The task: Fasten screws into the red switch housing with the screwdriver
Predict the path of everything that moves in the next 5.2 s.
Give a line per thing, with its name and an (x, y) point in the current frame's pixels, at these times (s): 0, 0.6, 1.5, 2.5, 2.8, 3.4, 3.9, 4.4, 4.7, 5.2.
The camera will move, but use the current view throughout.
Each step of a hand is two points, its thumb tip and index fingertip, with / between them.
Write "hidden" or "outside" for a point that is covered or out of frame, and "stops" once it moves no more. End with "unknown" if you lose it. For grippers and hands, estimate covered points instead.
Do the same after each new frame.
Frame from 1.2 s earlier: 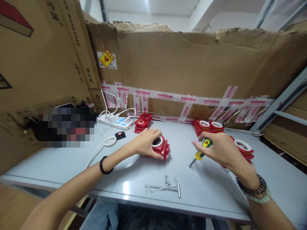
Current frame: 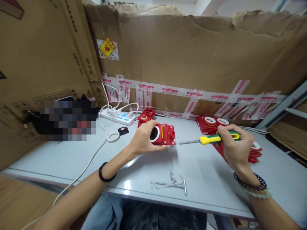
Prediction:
red switch housing with white ring: (162, 135) (165, 141) (165, 140) (164, 140) (165, 142) (152, 128) (152, 127) (153, 128) (154, 130) (159, 137)
green and yellow screwdriver: (209, 139) (215, 143) (212, 146) (201, 165) (198, 164) (178, 145) (172, 142) (206, 165) (225, 186) (216, 186)
small T-shaped metal hammer with string: hidden hidden hidden (177, 162) (177, 164) (161, 145) (159, 143) (189, 161) (203, 181) (198, 188)
left hand: (168, 147)/(161, 126) (171, 154)/(168, 130) (171, 152)/(167, 129) (171, 151)/(168, 130) (172, 154)/(168, 131) (160, 136)/(153, 118) (160, 134)/(153, 117) (160, 135)/(154, 119) (161, 137)/(155, 121) (167, 147)/(161, 128)
right hand: (218, 126)/(220, 133) (227, 129)/(228, 137) (222, 135)/(224, 141) (177, 144)/(177, 147) (177, 148)/(178, 148) (175, 147)/(173, 146) (170, 145)/(168, 143) (206, 167)/(203, 167) (228, 189)/(221, 190) (216, 189)/(211, 189)

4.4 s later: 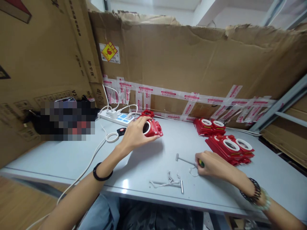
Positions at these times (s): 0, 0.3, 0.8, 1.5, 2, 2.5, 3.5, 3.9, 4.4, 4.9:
red switch housing with white ring: (152, 128) (153, 130) (158, 137) (158, 137) (164, 146) (167, 147) stops
green and yellow screwdriver: (201, 164) (219, 184) (211, 183) (214, 182) (203, 146) (189, 138) (185, 138) (186, 140) (182, 135) (180, 135)
small T-shaped metal hammer with string: (186, 161) (199, 179) (193, 186) stops
left hand: (159, 135)/(153, 120) (160, 137)/(154, 121) (165, 146)/(160, 128) (165, 147)/(160, 129) (171, 158)/(168, 137) (173, 161)/(170, 139) (175, 159)/(171, 139) (175, 159)/(170, 140) stops
right hand: (202, 166)/(199, 167) (222, 186)/(215, 188) (210, 186)/(206, 186) (206, 181)/(204, 184) (209, 118)/(211, 134) (207, 107)/(203, 124) (195, 111)/(193, 126) (192, 115)/(191, 131) (175, 124)/(184, 128) (175, 128)/(183, 129)

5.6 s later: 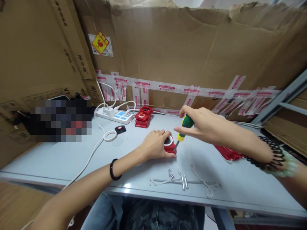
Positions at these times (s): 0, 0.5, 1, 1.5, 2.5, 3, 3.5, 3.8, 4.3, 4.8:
green and yellow screwdriver: (183, 131) (184, 132) (184, 132) (181, 130) (185, 131) (184, 129) (186, 142) (183, 146) (181, 150) (180, 167)
right hand: (181, 127)/(183, 121) (181, 122)/(184, 119) (182, 129)/(177, 117) (181, 127)/(180, 120) (179, 123)/(185, 113) (181, 128)/(182, 113) (178, 144)/(179, 145) (174, 150)/(177, 152) (177, 148)/(175, 148) (177, 168)/(175, 170)

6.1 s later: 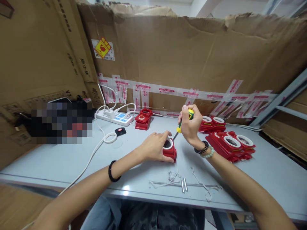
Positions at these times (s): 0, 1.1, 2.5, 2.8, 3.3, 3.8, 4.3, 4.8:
green and yellow screwdriver: (181, 125) (180, 126) (179, 126) (179, 126) (175, 124) (179, 126) stops
left hand: (174, 163)/(171, 137) (174, 163)/(172, 138) (174, 162)/(171, 139) (174, 163)/(170, 142) stops
right hand: (185, 106)/(184, 113) (179, 120)/(181, 119) (178, 120)/(174, 115) (176, 118)/(174, 112) (174, 122)/(174, 117) (178, 123)/(175, 113) (179, 123)/(179, 115) (178, 122)/(177, 112)

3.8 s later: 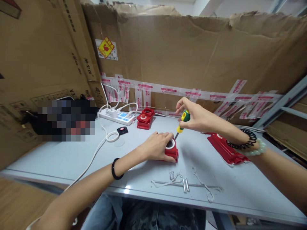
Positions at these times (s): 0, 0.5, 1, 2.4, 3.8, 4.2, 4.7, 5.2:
red switch housing with white ring: (170, 148) (171, 148) (170, 148) (167, 150) (164, 147) stops
green and yellow screwdriver: (182, 125) (182, 124) (181, 124) (192, 135) (179, 133) (178, 135) (173, 140) (176, 140)
left hand: (176, 162)/(171, 142) (176, 162)/(172, 142) (176, 162)/(172, 142) (177, 169)/(173, 163) (162, 163)/(172, 131) (164, 163)/(173, 132) (164, 163)/(172, 137) (163, 163)/(172, 134)
right hand: (181, 123)/(178, 112) (182, 122)/(181, 114) (181, 121)/(180, 111) (192, 128)/(194, 118) (179, 125)/(182, 119) (172, 130)/(178, 126) (169, 131)/(175, 134) (172, 135)/(177, 137)

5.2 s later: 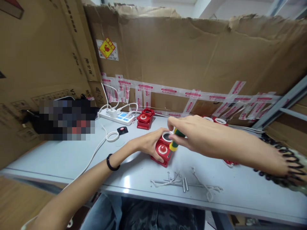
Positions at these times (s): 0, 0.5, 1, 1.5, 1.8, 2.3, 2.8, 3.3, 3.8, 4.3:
green and yellow screwdriver: (176, 140) (176, 139) (178, 141) (177, 141) (177, 137) (178, 139) (177, 138) (176, 135) (176, 134) (183, 152)
right hand: (172, 135)/(176, 137) (173, 139)/(170, 136) (171, 137)/(172, 131) (168, 136)/(171, 128) (173, 138)/(170, 130) (170, 133)/(170, 122) (173, 135)/(172, 132) (175, 138)/(175, 132) (178, 136)/(174, 131) (172, 148)/(173, 153)

